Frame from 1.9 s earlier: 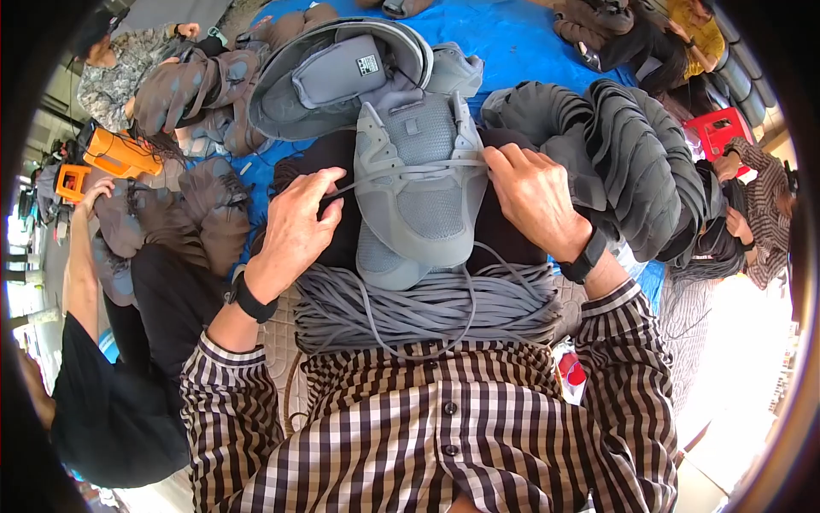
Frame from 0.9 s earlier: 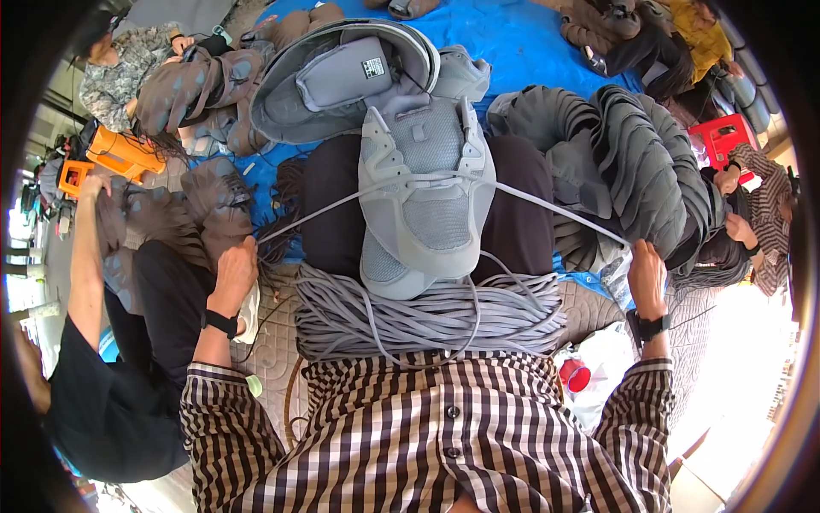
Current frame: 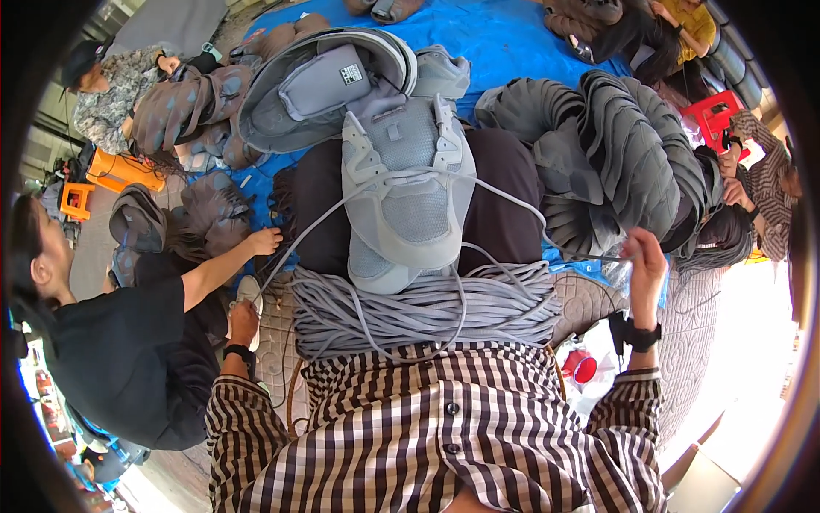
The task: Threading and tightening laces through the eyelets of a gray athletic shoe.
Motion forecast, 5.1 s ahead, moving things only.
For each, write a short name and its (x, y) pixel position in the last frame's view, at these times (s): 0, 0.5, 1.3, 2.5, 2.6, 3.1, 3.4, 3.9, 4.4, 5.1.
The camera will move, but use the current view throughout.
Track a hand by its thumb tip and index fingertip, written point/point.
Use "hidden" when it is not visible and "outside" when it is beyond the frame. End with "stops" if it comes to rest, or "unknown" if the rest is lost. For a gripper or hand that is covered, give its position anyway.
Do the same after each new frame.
left hand: (250, 306)/(252, 308) (259, 315)/(261, 317) (262, 240)/(265, 231) (382, 169)/(390, 157) (379, 175)/(388, 162) (365, 182)/(382, 159) (377, 147)/(382, 124) (365, 193)/(375, 168) (371, 192)/(377, 172) (396, 155)/(384, 163)
right hand: (632, 242)/(628, 233) (463, 153)/(465, 149) (458, 160)/(464, 156) (461, 159)/(458, 151) (464, 164)/(457, 153) (478, 163)/(466, 147) (473, 127)/(460, 109) (468, 167)/(461, 150) (474, 170)/(469, 157) (447, 151)/(451, 148)

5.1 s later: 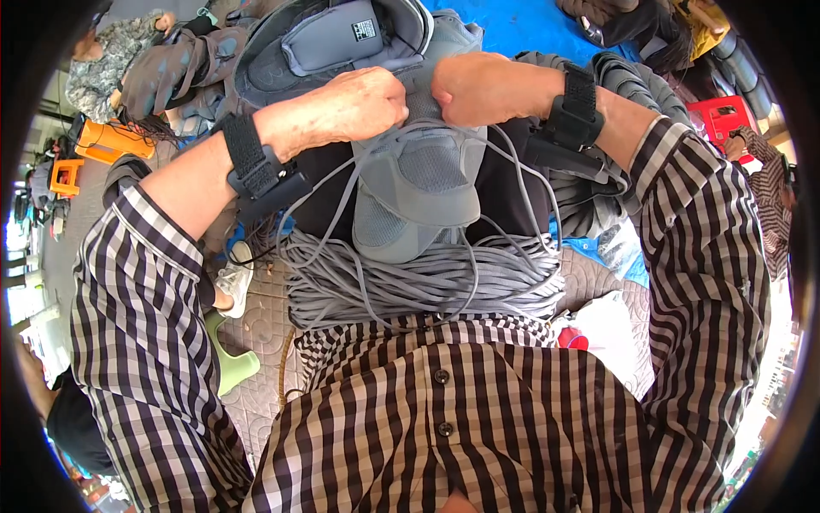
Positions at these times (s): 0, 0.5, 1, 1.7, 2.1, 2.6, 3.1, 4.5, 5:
gray athletic shoe upper: (427, 139) (424, 114) (417, 182) (423, 139) (416, 137) (415, 138) (414, 144) (417, 153) (419, 140)
gray shoelace: (425, 127) (423, 120) (384, 186) (433, 122) (423, 116) (415, 118) (409, 124) (412, 137) (414, 132)
left hand: (401, 112)/(387, 121) (439, 76)/(432, 97) (669, 29)/(677, 23) (400, 150)/(387, 145) (376, 110)/(373, 111) (296, 130)/(298, 125) (298, 131)/(305, 131) (312, 160)/(315, 166) (307, 168)/(306, 174)
right hand: (455, 112)/(458, 109) (390, 189)/(383, 177) (259, 385)/(266, 378) (488, 161)/(479, 136) (499, 108)/(496, 124) (488, 116)/(481, 129) (467, 125)/(478, 123) (476, 117)/(487, 109) (484, 121)/(494, 114)

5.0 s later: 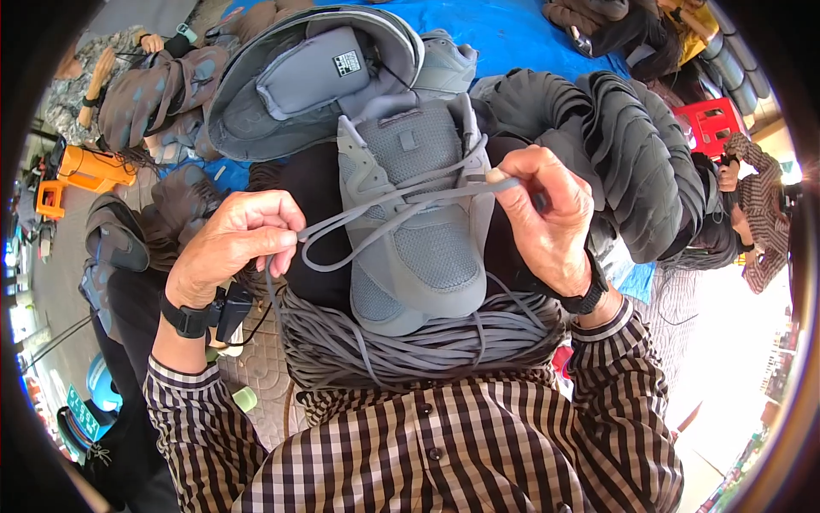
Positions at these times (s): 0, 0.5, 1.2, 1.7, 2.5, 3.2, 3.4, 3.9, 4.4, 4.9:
gray shoelace: (413, 195) (419, 203) (418, 206) (406, 189) (409, 194) (423, 191) (423, 192) (427, 189) stops
left hand: (296, 234)/(295, 237) (275, 290)/(285, 296) (180, 370)/(183, 371) (188, 194)/(191, 188) (350, 219)/(346, 208) (389, 216)/(387, 206) (392, 202)/(380, 205) (390, 223)/(385, 213) (392, 232)/(388, 209) (384, 230)/(368, 212)
right hand: (488, 180)/(500, 175) (487, 212)/(511, 218) (474, 197)/(492, 205) (494, 156)/(496, 155) (458, 160)/(458, 146) (453, 152)/(452, 145) (455, 151)/(455, 146) (462, 156)/(455, 148) (465, 162)/(461, 154) (477, 161)/(478, 156)

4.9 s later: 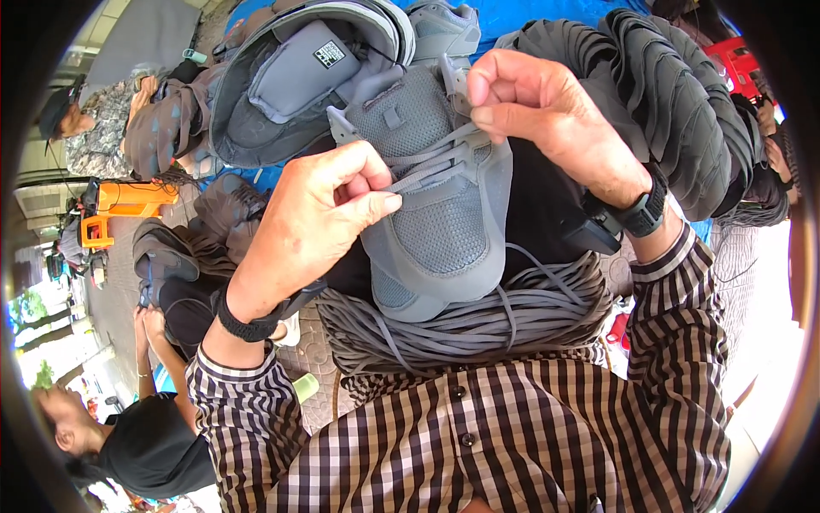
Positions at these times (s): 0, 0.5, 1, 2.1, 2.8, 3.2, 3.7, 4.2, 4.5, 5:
gray athletic shoe upper: (433, 176) (422, 178) (434, 175) (400, 190) (396, 187) (381, 197) (385, 188) (390, 188) (383, 183) (392, 181)
left hand: (393, 208)/(375, 193) (393, 203)/(373, 187) (409, 194)/(391, 173) (348, 172)/(340, 166) (321, 192)/(331, 166) (329, 166)/(333, 151) (321, 183)/(327, 167) (321, 191)/(323, 179) (295, 195)/(294, 188) (301, 206)/(304, 187)
right hand: (476, 120)/(476, 114) (614, 58)/(616, 58) (698, 33)/(692, 24) (515, 142)/(495, 109) (525, 113)/(511, 96) (470, 155)/(460, 142) (480, 146)/(480, 133) (481, 112)/(460, 108) (475, 131)/(458, 121) (512, 130)/(491, 106)

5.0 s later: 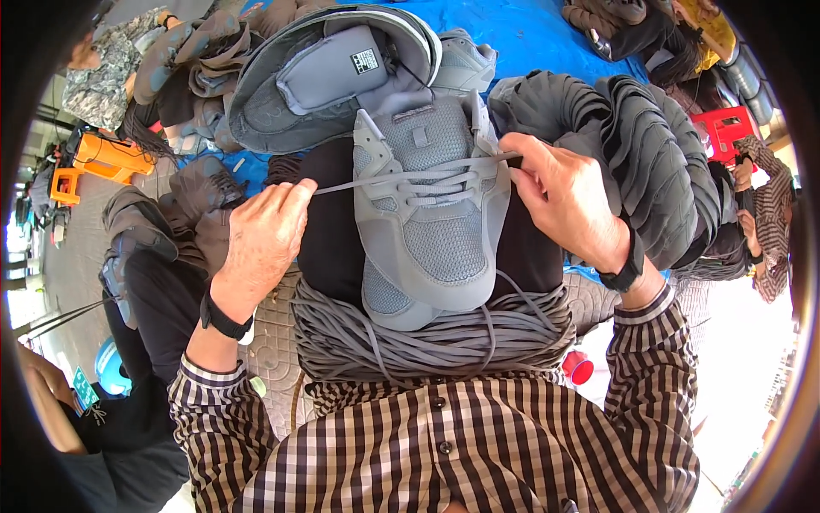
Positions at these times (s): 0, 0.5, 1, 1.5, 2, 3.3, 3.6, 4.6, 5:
left hand: (299, 204)/(309, 185) (252, 214)/(249, 207) (215, 243)/(213, 245) (237, 269)/(237, 269) (250, 277)/(251, 277) (356, 153)/(355, 142) (371, 163)/(367, 156) (385, 173)/(387, 152) (398, 167)/(400, 144)
right hand: (519, 172)/(508, 148) (572, 141)/(571, 139) (675, 176)/(673, 170) (697, 213)/(695, 206) (517, 164)/(516, 160) (512, 151)/(512, 147) (499, 157)/(508, 156) (493, 152)/(503, 150) (493, 152)/(502, 148)

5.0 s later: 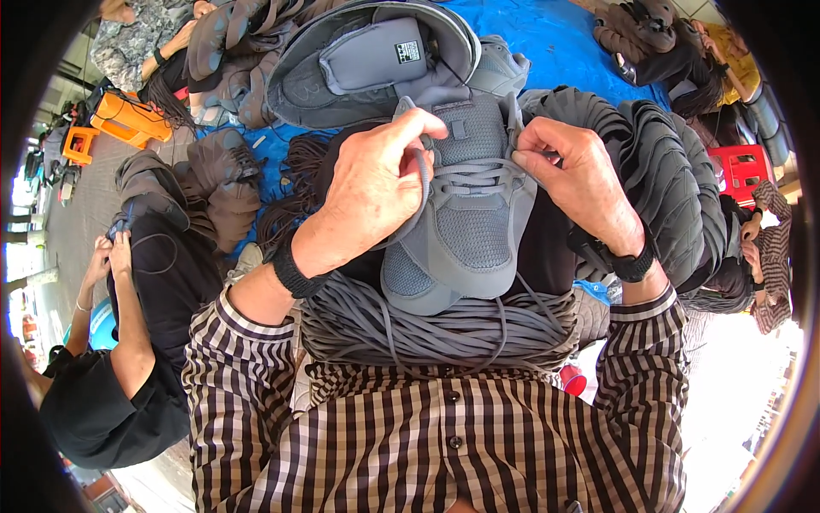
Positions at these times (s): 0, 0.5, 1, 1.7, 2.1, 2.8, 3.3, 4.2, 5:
gray shoelace: (468, 176) (461, 179) (450, 184) (474, 172) (480, 175) (477, 173) (480, 170) (472, 172) (471, 172)
left hand: (431, 158)/(435, 137) (412, 164)/(405, 164) (423, 164)/(415, 161) (425, 188)/(420, 174) (408, 214)/(411, 201) (394, 173)/(408, 160) (412, 185)/(425, 173) (411, 179)/(430, 146) (481, 126)/(481, 133)
right hand: (522, 156)/(530, 154) (485, 140)/(482, 126) (454, 157)/(447, 153) (630, 100)/(628, 96) (494, 137)/(497, 121) (502, 140)/(521, 127) (528, 136)/(541, 135) (607, 110)/(616, 116) (533, 179)/(517, 158)

